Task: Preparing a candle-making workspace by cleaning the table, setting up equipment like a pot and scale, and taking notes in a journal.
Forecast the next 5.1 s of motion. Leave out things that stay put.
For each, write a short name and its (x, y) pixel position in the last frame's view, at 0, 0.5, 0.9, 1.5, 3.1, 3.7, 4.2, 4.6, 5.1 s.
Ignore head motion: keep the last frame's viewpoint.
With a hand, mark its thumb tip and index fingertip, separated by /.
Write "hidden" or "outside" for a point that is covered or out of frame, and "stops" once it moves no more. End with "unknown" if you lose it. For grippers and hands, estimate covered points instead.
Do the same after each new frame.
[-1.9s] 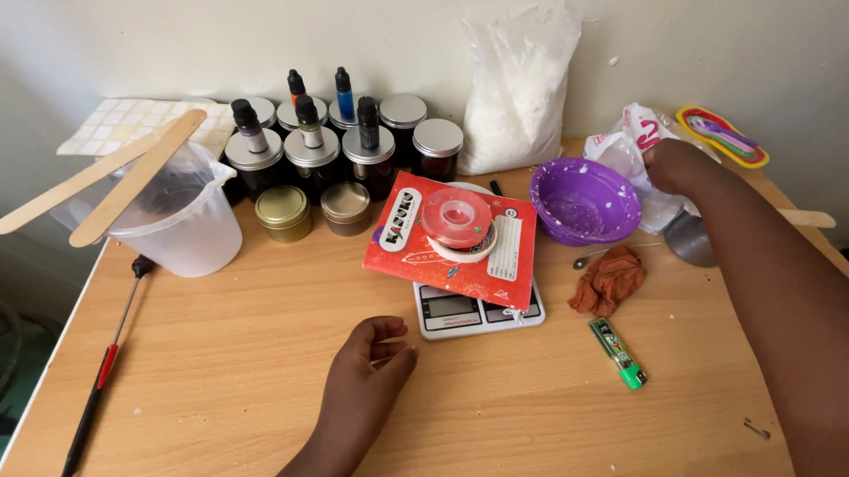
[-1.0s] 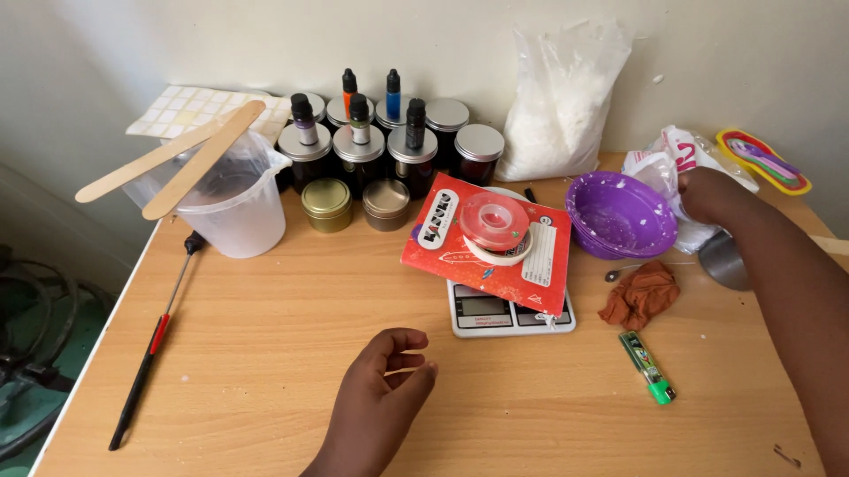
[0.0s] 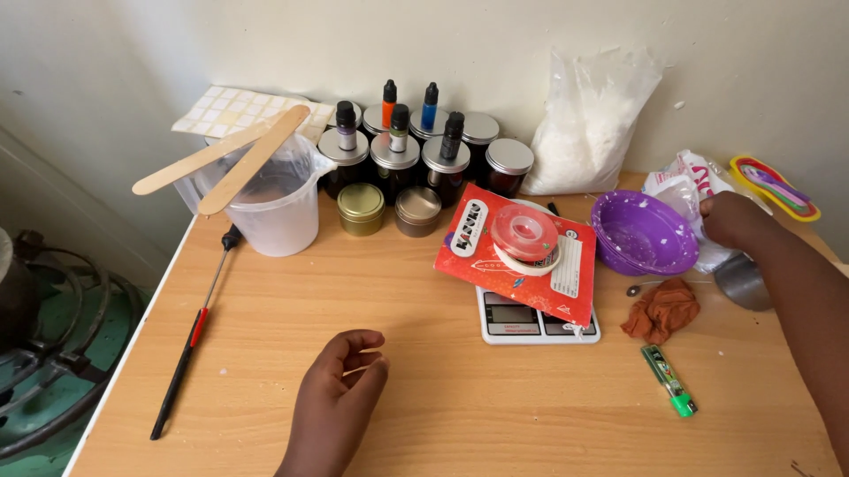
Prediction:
white paper napkin: hidden hidden (776, 122) (412, 392) (395, 388) (391, 383) (373, 287) (287, 299) (251, 394)
black and red probe thermometer: (199, 325) (199, 325) (199, 325) (199, 325) (199, 325) (199, 325) (188, 314) (145, 318) (155, 312)
left hand: (381, 360)/(384, 343) (374, 356)/(378, 341) (384, 353)/(391, 344) (405, 362)/(329, 306) (347, 341)/(330, 321) (226, 309)/(203, 303) (191, 330)/(192, 330) (138, 338)/(147, 332) (141, 334)/(158, 319)
right hand: (713, 224)/(696, 232) (718, 222)/(694, 219) (829, 134)/(821, 128) (570, 331)/(578, 310) unknown

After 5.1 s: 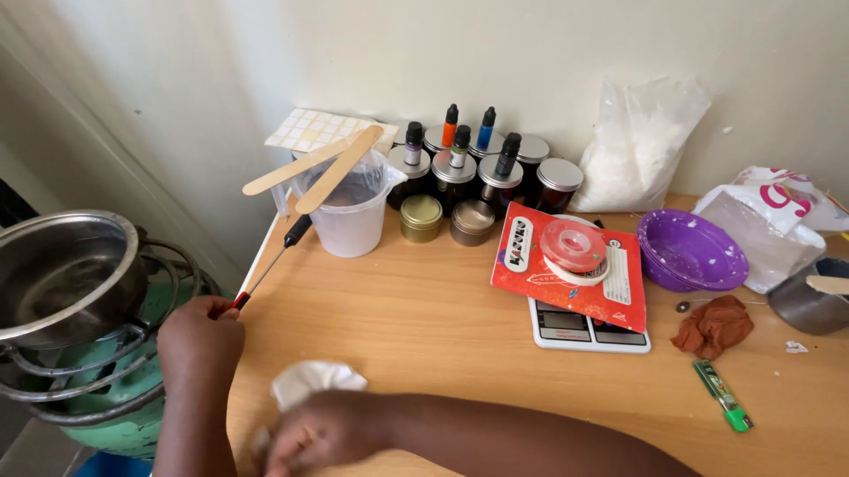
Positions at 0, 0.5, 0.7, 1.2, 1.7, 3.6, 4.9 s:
white paper napkin: (313, 384) (527, 456) (531, 401) (480, 364) (483, 375) hidden hidden
black and red probe thermometer: (240, 302) (271, 313) (281, 316) (285, 322) (285, 322) (244, 324) (272, 346)
left hand: (225, 322)/(237, 310) (265, 328)/(267, 330) (279, 327)/(256, 330) (477, 360)/(466, 351) (407, 357)/(437, 354) (239, 339)/(244, 334) (446, 310)/(433, 312)
right hand: (280, 475)/outside outside (536, 368)/(515, 392) (492, 307)/(445, 321) (511, 356)/(518, 363) unknown

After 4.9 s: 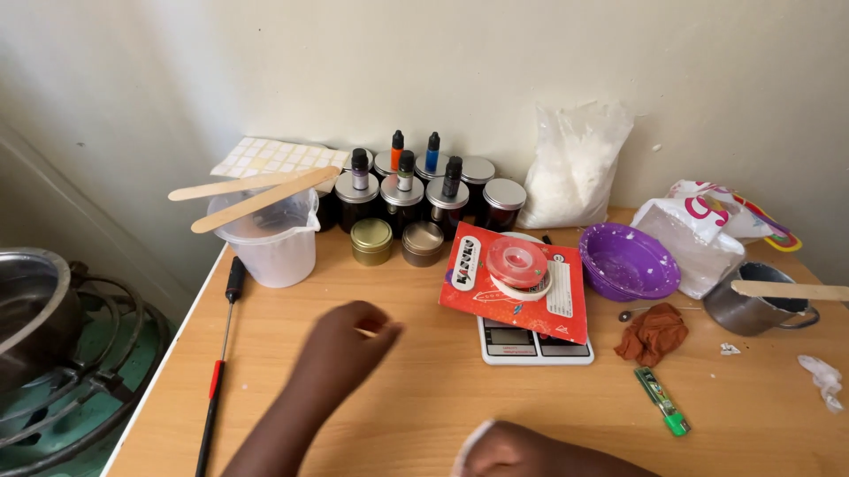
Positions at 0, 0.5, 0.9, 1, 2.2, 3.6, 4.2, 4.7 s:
white paper napkin: hidden (620, 400) (538, 388) (521, 388) hidden hidden (430, 362) (388, 312)
black and red probe thermometer: (218, 375) (218, 375) (218, 375) (218, 375) (218, 375) (222, 372) (201, 382) (198, 379)
left hand: (396, 330)/(385, 332) (491, 372)/(485, 364) (488, 357)/(481, 359) (482, 351)/(482, 355) (347, 369)/(356, 359) (230, 375)/(226, 372) (209, 382)/(204, 384) (210, 384)/(204, 385)

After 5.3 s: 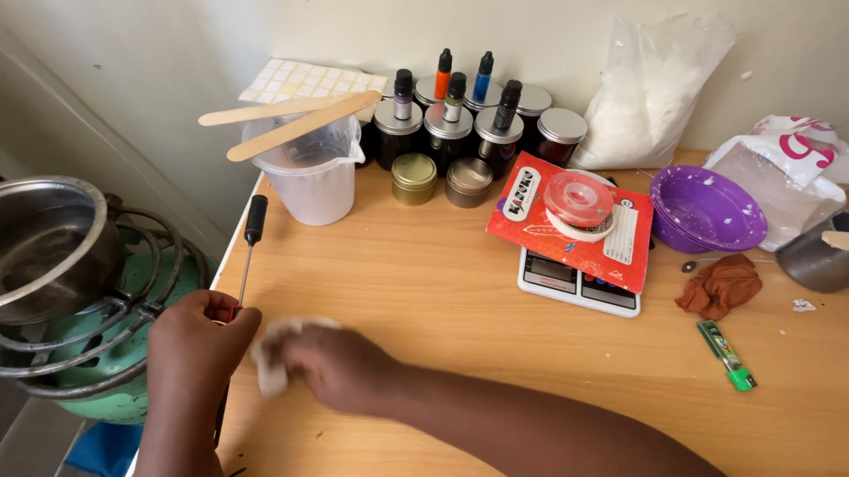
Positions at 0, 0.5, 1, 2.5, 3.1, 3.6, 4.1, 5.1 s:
white paper napkin: (283, 350) (403, 335) (331, 237) hidden (693, 462) (662, 448) (661, 394) (660, 303)
black and red probe thermometer: (236, 313) (234, 314) (239, 307) (190, 330) (251, 347) (282, 349) stops
green lighter: (726, 355) (726, 355) (726, 355) (726, 355) (726, 355) (726, 355) (627, 346) (414, 325)
left hand: (246, 319)/(241, 322) (246, 317)/(240, 317) (249, 311)/(244, 312) (198, 344)/(193, 351) (259, 361)/(250, 351) (561, 343)/(562, 332) (721, 388)/(735, 395) (423, 298)/(416, 283)
right hand: (302, 361)/(276, 381) (426, 334)/(403, 346) (340, 252)/(315, 243) (442, 447)/(418, 470) (705, 475)/outside (728, 458)/(693, 430) unknown

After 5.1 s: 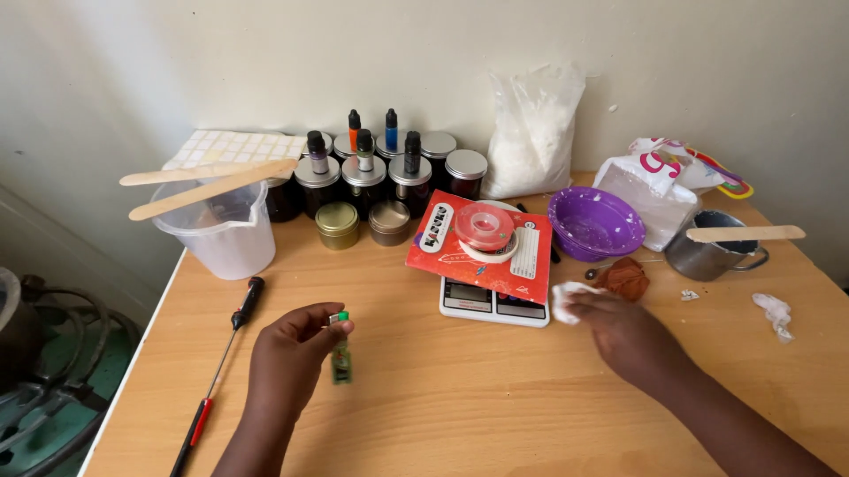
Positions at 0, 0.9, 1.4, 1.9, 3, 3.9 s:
white paper napkin: (572, 301) (532, 399) (629, 288) hidden (674, 340) (610, 314)
green lighter: (341, 348) (202, 304) (220, 295) stops
left hand: (348, 323)/(343, 310) (217, 270)/(201, 272) (224, 287)/(200, 288) (253, 301)/(254, 299) (441, 365)/(444, 372) (418, 372)/(421, 376)
right hand: (603, 324)/(568, 303) (541, 403)/(516, 391) (646, 317)/(619, 295) unknown

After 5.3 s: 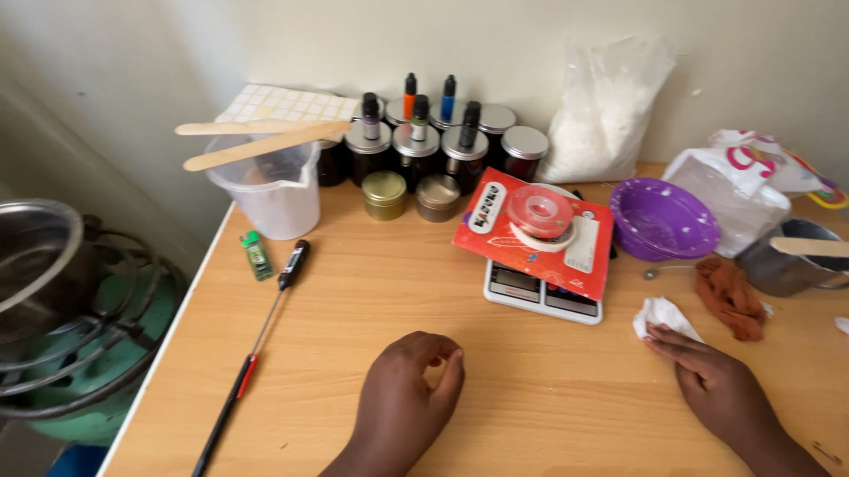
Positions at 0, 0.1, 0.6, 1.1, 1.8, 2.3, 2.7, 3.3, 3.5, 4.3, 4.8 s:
white paper napkin: (665, 319) (665, 319) (665, 319) (664, 319) (663, 319) (710, 319) (650, 360) (696, 342) (670, 337) (611, 341) (673, 386)
left hand: (457, 356)/(458, 360) (457, 356)/(459, 363) (458, 357)/(461, 369) (456, 357)/(460, 368) (458, 360)/(459, 369) (456, 360)/(457, 369) (456, 361)/(456, 369) (464, 358)/(455, 370) (467, 362)/(455, 378) (461, 359)/(458, 354) (456, 356)/(451, 360)
right hand: (675, 362)/(645, 340) (676, 363)/(646, 340) (676, 364)/(646, 340) (675, 365)/(646, 341) (676, 364)/(646, 341) (730, 363)/(693, 316) (663, 414)/(632, 382) (725, 329)/(713, 311) (685, 358)/(681, 324) (614, 368)/(607, 347) (720, 433)/(679, 395)

